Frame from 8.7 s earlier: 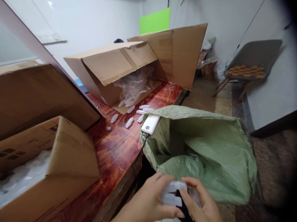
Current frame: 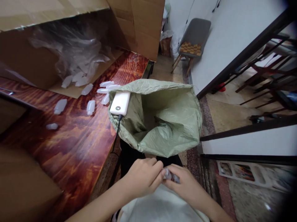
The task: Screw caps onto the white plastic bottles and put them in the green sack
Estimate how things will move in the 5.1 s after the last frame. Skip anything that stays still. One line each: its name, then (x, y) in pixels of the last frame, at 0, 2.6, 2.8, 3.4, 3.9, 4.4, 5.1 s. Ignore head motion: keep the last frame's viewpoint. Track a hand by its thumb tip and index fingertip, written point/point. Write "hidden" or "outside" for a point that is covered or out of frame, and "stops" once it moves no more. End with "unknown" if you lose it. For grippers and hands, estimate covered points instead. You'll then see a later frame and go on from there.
white plastic bottle: (91, 107) (91, 107) (91, 107) (92, 103) (122, 101) (149, 129) (157, 139)
translucent bottle cap: hidden (164, 153) (165, 153) (163, 151) (161, 150) (169, 134) (170, 144)
translucent bottle cap: hidden (165, 164) (166, 165) hidden hidden (169, 154) (182, 164)
right hand: (162, 179)/(165, 182) (158, 142)/(158, 141) (161, 148)/(162, 147) unknown

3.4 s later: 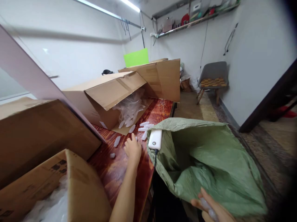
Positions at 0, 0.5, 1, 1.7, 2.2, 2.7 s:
white plastic bottle: (136, 139) (159, 139) (186, 164) (195, 175) (196, 178) (198, 182)
translucent bottle cap: (207, 196) (203, 190) (204, 169) (207, 179) (209, 184) (211, 187)
translucent bottle cap: hidden hidden (209, 189) (223, 200) (229, 200) (233, 201)
left hand: (138, 142)/(133, 136) (162, 136)/(156, 134) (190, 155)/(183, 162) (189, 158)/(182, 166) (192, 163)/(182, 167) (195, 166)/(187, 173)

